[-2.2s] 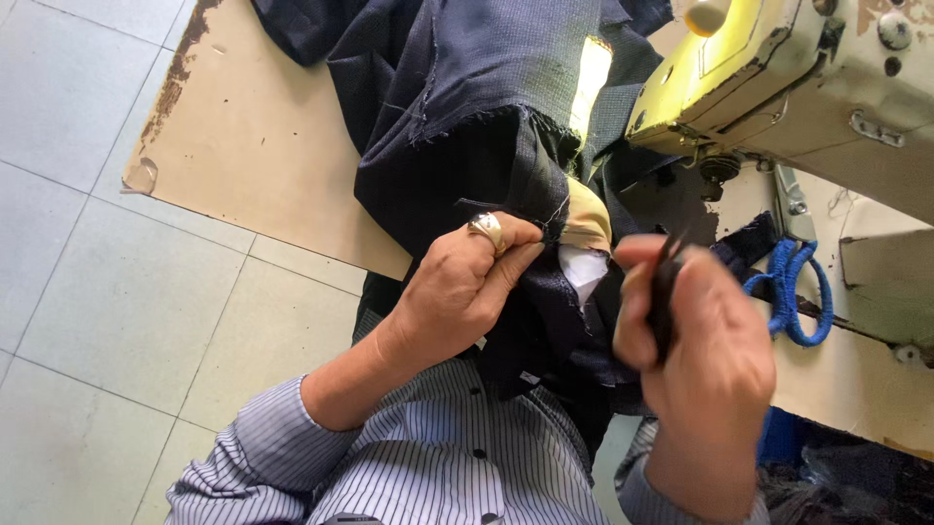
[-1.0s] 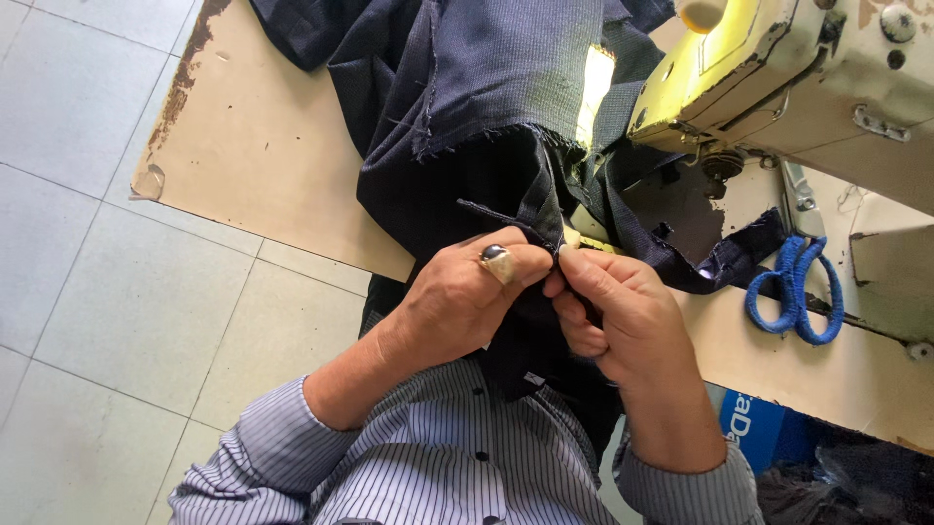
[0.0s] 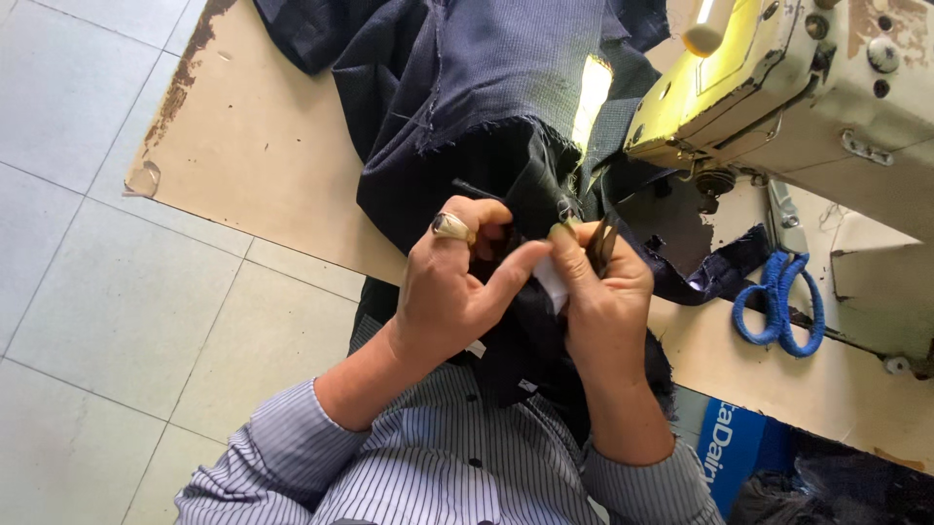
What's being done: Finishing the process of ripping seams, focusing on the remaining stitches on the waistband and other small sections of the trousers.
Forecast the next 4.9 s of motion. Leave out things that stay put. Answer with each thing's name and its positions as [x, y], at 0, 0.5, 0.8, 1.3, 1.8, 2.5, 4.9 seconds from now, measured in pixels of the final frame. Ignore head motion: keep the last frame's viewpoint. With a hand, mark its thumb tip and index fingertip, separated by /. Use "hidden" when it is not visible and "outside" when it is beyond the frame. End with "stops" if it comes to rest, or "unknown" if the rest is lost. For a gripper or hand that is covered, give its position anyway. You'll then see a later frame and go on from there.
dark navy trousers: [474, 131] [473, 142] [469, 143] [476, 139] [476, 147] [476, 145] [471, 172]
black thread snips: [600, 246] [568, 279] [596, 232] [591, 305] [584, 315] [587, 312] [594, 323]
left hand: [537, 247]/[506, 220] [505, 223]/[511, 223] [529, 245]/[534, 256] [521, 252]/[527, 250] [527, 266]/[529, 282] [514, 265]/[545, 260] unknown
right hand: [561, 228]/[555, 243] [527, 241]/[533, 261] [551, 217]/[545, 236] [600, 272]/[551, 285] [568, 269]/[536, 287] [594, 280]/[556, 299] [574, 311]/[573, 302]

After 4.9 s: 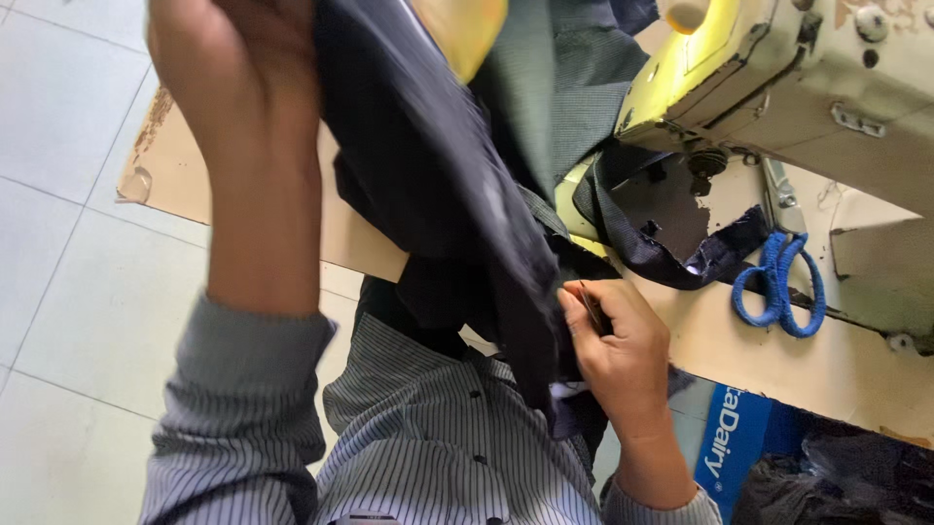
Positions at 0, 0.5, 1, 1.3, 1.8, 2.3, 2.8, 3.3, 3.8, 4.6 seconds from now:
dark navy trousers: [467, 160] [470, 151] [479, 144] [478, 139] [463, 130] [459, 130] [461, 117] [459, 112] [461, 119] [469, 122]
black thread snips: [594, 309] [593, 328] [543, 311] [571, 310] [549, 308] [574, 288] [612, 311] [642, 290] [632, 306] [625, 317]
right hand: [574, 297]/[573, 288] [538, 332]/[565, 313] [506, 315]/[535, 276] [534, 304]/[554, 285] [519, 302]/[530, 303] [537, 281]/[529, 260] [548, 298]/[579, 256] [609, 262]/[605, 249] [595, 264]/[601, 255] [581, 284]/[601, 265]

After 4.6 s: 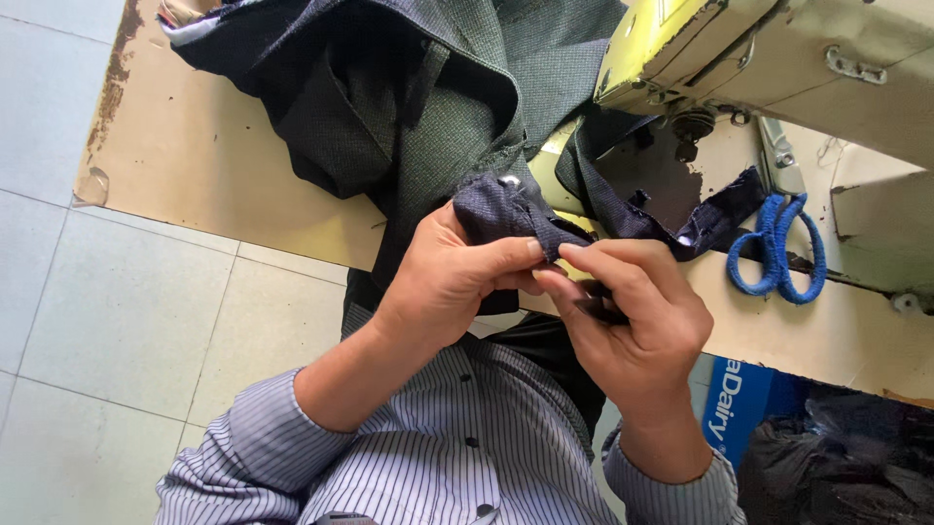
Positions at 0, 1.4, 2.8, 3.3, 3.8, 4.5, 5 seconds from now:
black thread snips: [598, 303] [624, 252] [623, 306] [621, 299] [620, 291] hidden hidden
left hand: [540, 246]/[538, 231] [555, 254]/[553, 243] [563, 260]/[549, 239] [561, 259]/[547, 242] [562, 261]/[554, 249] [562, 260]/[558, 257] [566, 262]/[561, 263]
right hand: [551, 270]/[571, 249] [577, 249]/[569, 251] [578, 274]/[575, 278] [578, 274]/[573, 284] [577, 254]/[582, 252] [653, 303]/[627, 265] [591, 286]/[584, 278]

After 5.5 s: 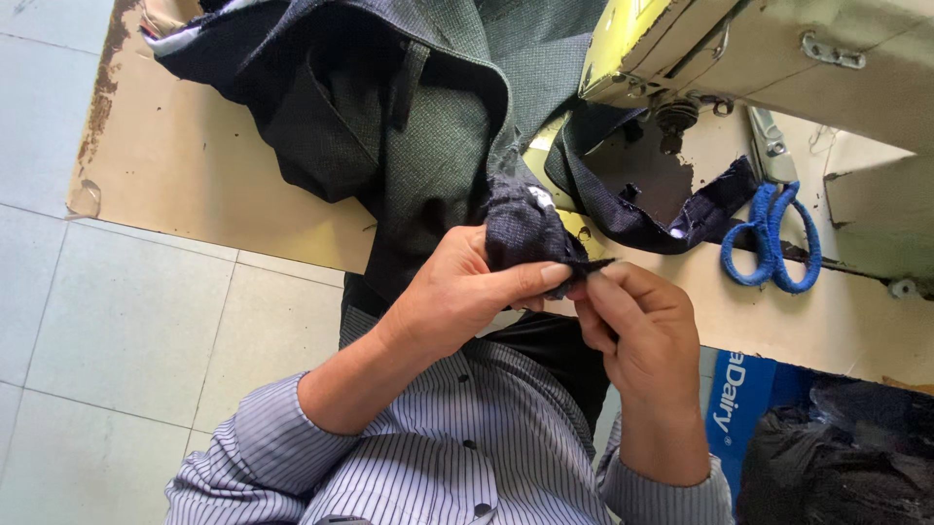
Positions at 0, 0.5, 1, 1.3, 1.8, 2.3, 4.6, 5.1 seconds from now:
dark navy trousers: [397, 102] [397, 95] [401, 95] [425, 120] [439, 151] [415, 128] [410, 125] [391, 90]
black thread snips: hidden [659, 317] [594, 240] [753, 201] [765, 271] [736, 225] [554, 215] [534, 249]
long navy waistband strip: hidden hidden hidden [508, 258] [564, 293] [484, 265] [471, 197] [437, 174]
left hand: [570, 272]/[561, 273] [530, 259]/[520, 273] [530, 293]/[508, 310] [415, 312]/[408, 306] [545, 321]/[491, 338] [474, 246]/[456, 222] unknown
right hand: [597, 276]/[577, 294] [602, 344]/[649, 245] [555, 214]/[561, 233] [707, 180]/[704, 200] [703, 238]/[689, 249] [687, 191]/[699, 215] [508, 191]/[517, 199] [515, 213]/[518, 234]

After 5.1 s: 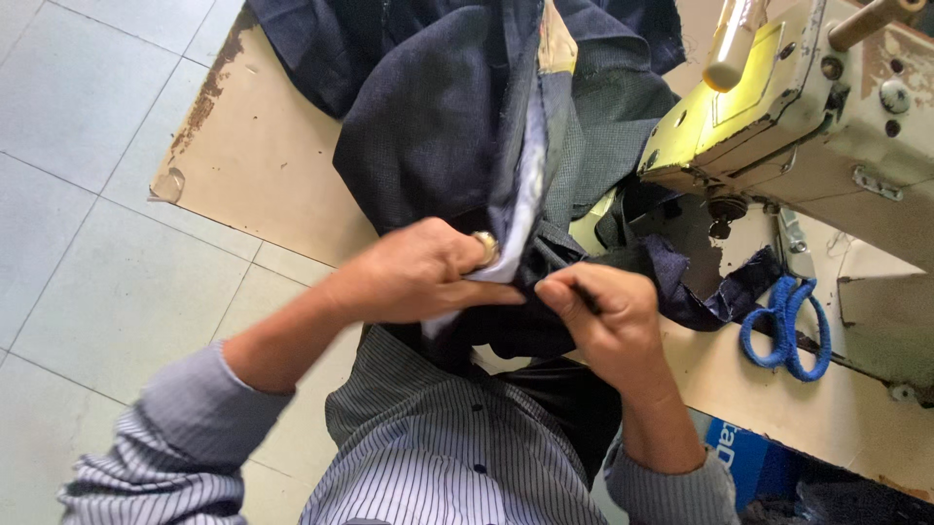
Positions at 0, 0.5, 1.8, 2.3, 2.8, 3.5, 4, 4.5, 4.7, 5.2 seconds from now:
dark navy trousers: [474, 139] [513, 168] [476, 155] [476, 155] [524, 178] [507, 171] [500, 186] [483, 163] [490, 172] [484, 178]
black thread snips: [587, 299] [752, 291] [621, 368] hidden hidden hidden [529, 393] [695, 316] [680, 322] [642, 337]
long navy waistband strip: [511, 219] [271, 99] [647, 276] [775, 429] [741, 274] [722, 321] [772, 281] stops
left hand: [490, 258]/[438, 260] [229, 106]/[207, 77] [579, 320]/[594, 292] [528, 373]/[551, 354] [467, 183]/[469, 202] [440, 240]/[431, 233] [490, 188]/[536, 122] unknown
right hand: [574, 264]/[573, 283] [734, 263]/[731, 273] [613, 370]/[600, 302] outside [833, 179]/[851, 179] [734, 239]/[753, 225] [491, 379]/[500, 330] [656, 279]/[666, 277] [632, 294]/[624, 268] [594, 292]/[602, 281]

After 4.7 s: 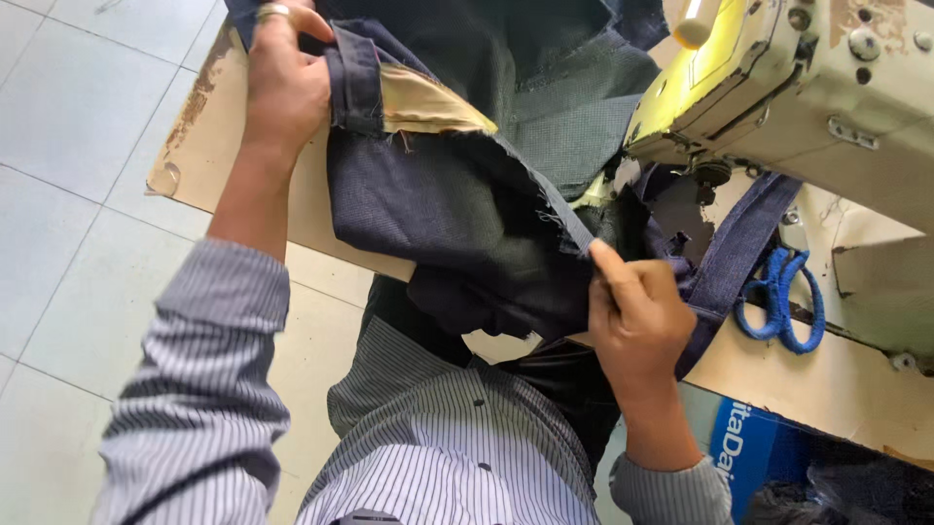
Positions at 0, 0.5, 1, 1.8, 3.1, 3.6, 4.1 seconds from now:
black thread snips: [657, 292] [621, 309] [650, 270] [611, 294] [648, 264] stops
left hand: [315, 55]/[321, 28] [555, 222]/[545, 259] [509, 157]/[514, 176] [553, 215]/[553, 223] [585, 244]/[580, 238] [588, 250]/[583, 242] [592, 249]/[586, 241]
right hand: [613, 270]/[602, 243] [572, 267]/[579, 256] [637, 246]/[631, 243] [602, 243]/[586, 234] [604, 237]/[600, 247] [607, 240]/[601, 251] [613, 236]/[608, 244]

